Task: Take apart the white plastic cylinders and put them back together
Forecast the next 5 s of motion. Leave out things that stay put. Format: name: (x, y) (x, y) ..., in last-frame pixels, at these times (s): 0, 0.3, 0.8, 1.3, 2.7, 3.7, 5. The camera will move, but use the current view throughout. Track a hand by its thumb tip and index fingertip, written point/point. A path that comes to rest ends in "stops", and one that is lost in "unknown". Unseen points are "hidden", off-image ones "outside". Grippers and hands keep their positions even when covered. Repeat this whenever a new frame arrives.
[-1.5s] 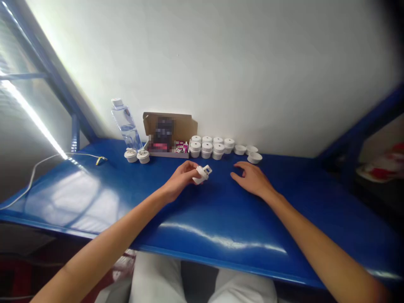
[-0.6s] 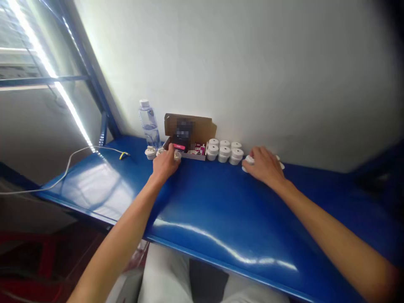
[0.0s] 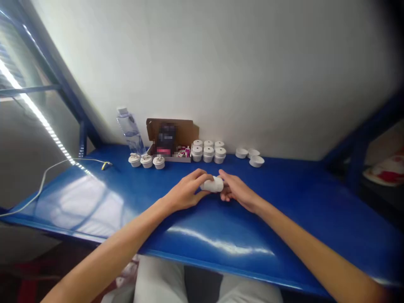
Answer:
white plastic cylinder body: (210, 184) (213, 186) (196, 174) (198, 179) (170, 161) stops
white plastic cylinder cap: (219, 183) (223, 187) (237, 167) (244, 162) stops
white plastic cylinder body: (220, 158) (220, 158) (220, 158) (220, 158) (217, 183) (196, 173) (195, 174)
white plastic cylinder cap: (220, 151) (220, 151) (220, 151) (220, 151) (224, 174) (229, 168) hidden
left hand: (212, 193)/(216, 184) (214, 191)/(214, 183) (196, 177)/(195, 170) (198, 185)/(201, 174) (188, 168)/(180, 157) (198, 173)/(193, 168) (198, 181)/(196, 170)
right hand: (217, 171)/(214, 186) (216, 175)/(214, 182) (235, 171)/(239, 166) (232, 174)/(233, 171) (214, 172)/(218, 177) (226, 170)/(227, 166) (219, 161)/(219, 147)

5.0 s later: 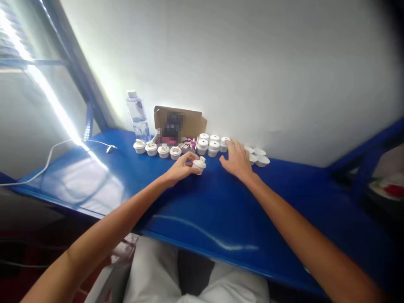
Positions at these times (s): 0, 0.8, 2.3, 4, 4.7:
white plastic cylinder body: (198, 166) (186, 154) stops
white plastic cylinder body: (223, 147) (205, 176) (199, 169) (126, 151) (130, 153)
white plastic cylinder cap: (225, 141) (217, 171) (236, 155) stops
white plastic cylinder body: (213, 151) (213, 151) (213, 151) (213, 151) (207, 174)
white plastic cylinder cap: (214, 145) (214, 145) (214, 145) (214, 145) (214, 172)
left hand: (201, 173)/(200, 162) (209, 178)/(207, 167) (201, 175)/(203, 165) (141, 151)/(124, 149) (215, 182)/(211, 168)
right hand: (223, 156)/(224, 142) (210, 169)/(211, 173) (220, 170)/(222, 158) (217, 169)/(217, 156) (211, 164)/(211, 170)

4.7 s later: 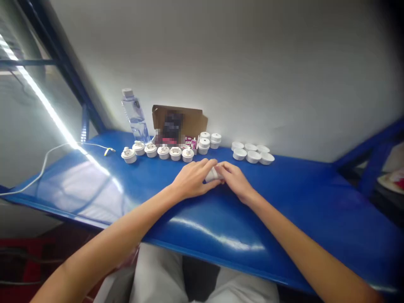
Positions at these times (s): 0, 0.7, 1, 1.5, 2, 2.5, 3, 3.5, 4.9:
white plastic cylinder body: (210, 174) (203, 162) (201, 164) (201, 167) (199, 169) (167, 164) (156, 161) (143, 159) (143, 159)
white plastic cylinder cap: (218, 172) (218, 166) (226, 163) (226, 158) (227, 146) stops
white plastic cylinder body: (203, 149) (203, 149) (203, 149) (203, 149) (203, 149) (203, 149) (203, 149) (212, 177) (201, 165)
white plastic cylinder cap: (204, 142) (204, 142) (204, 142) (204, 142) (204, 142) (204, 142) (204, 142) (216, 169) (227, 160)
left hand: (220, 183)/(215, 169) (204, 156)/(200, 165) (202, 162)/(194, 159) (202, 164)/(197, 162) (201, 173)/(202, 163) (171, 171)/(167, 160) (161, 148)/(152, 140) (206, 185)/(202, 173) (200, 163)/(195, 164)
right hand: (215, 164)/(215, 170) (215, 169)/(213, 160) (222, 166)/(227, 166) (223, 169)/(223, 168) (221, 171)/(219, 164) (221, 171)/(218, 165) (210, 161)/(208, 144) (208, 169)/(213, 169) (224, 164)/(228, 164)

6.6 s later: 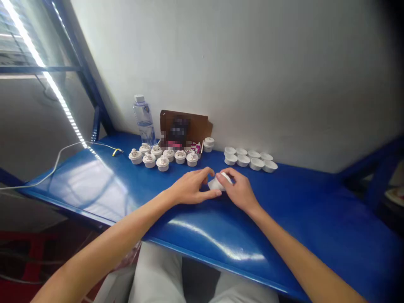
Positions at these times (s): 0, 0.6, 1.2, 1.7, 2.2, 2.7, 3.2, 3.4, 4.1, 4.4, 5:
white plastic cylinder body: (215, 184) (209, 173) (206, 169) (205, 169) (202, 173) (186, 167) (180, 165) stops
white plastic cylinder cap: (226, 178) (219, 175) (221, 172) (219, 160) (220, 148) stops
white plastic cylinder body: (208, 148) (208, 148) (208, 148) (208, 148) (208, 148) (207, 147) (206, 176) (207, 182) (203, 175) (209, 172) (212, 179)
white plastic cylinder cap: (209, 141) (209, 141) (209, 141) (209, 141) (209, 141) (208, 141) (211, 169) (216, 181) (218, 179) (221, 175) (222, 167)
left hand: (218, 194)/(216, 179) (207, 162)/(203, 174) (205, 165)/(200, 167) (204, 164)/(199, 166) (204, 180)/(204, 169) (191, 175)/(183, 162) (204, 176)/(193, 159) (215, 192)/(215, 176) (195, 156)/(197, 169) (208, 174)/(203, 165) (204, 186)/(209, 174)
right hand: (217, 175)/(219, 180) (216, 182)/(218, 174) (217, 178)/(223, 171) (215, 185)/(214, 177) (213, 175)/(211, 168) (209, 154)/(206, 142) (207, 172)/(210, 166) (215, 174)/(214, 178) (213, 185)/(210, 171) (216, 180)/(221, 174) (215, 184)/(215, 181)

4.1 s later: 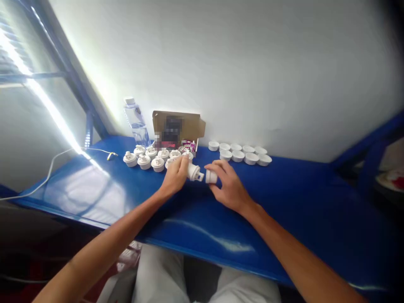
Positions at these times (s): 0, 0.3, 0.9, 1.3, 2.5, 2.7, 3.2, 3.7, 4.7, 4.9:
white plastic cylinder body: (195, 173) (200, 170) (202, 177) (203, 179) (187, 166) (188, 165) (190, 166) (190, 169) (194, 172) (196, 174)
white plastic cylinder cap: (211, 177) (216, 172) (216, 164) (215, 152) stops
left hand: (189, 155)/(191, 168) (201, 172)/(197, 164) (199, 184)/(204, 172) (202, 185)/(205, 174) (186, 171)/(181, 161) (189, 171)/(183, 159) (187, 171)/(190, 162) (188, 164)/(186, 164) (190, 168)/(187, 169) (190, 170)/(189, 169)
right hand: (208, 183)/(205, 169) (212, 178)/(217, 172) (211, 182)/(211, 178) (211, 184)/(208, 175) (213, 178)/(209, 171) stops

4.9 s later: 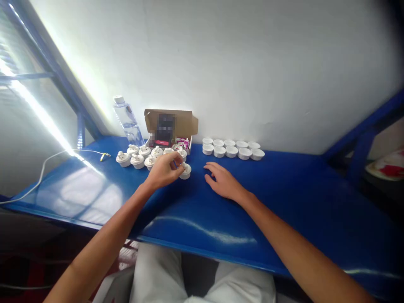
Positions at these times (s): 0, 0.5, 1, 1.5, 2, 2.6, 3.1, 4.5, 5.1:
white plastic cylinder body: (185, 171) (183, 172) (184, 171) (184, 170) (184, 170) (179, 166) hidden (177, 163) (177, 163)
left hand: (182, 167)/(181, 166) (186, 167)/(185, 168) (187, 167)/(185, 168) (188, 166)/(187, 166) (187, 165)/(186, 165) (181, 161)/(180, 161) (197, 175)/(200, 174) (213, 212)/(217, 177) (204, 181)/(202, 171)
right hand: (206, 175)/(201, 168) (206, 176)/(201, 168) (206, 176)/(202, 169) (206, 176)/(202, 168) (207, 176)/(202, 168) (207, 176)/(202, 168) (206, 176)/(202, 167) (207, 193)/(209, 163) (203, 176)/(207, 152)

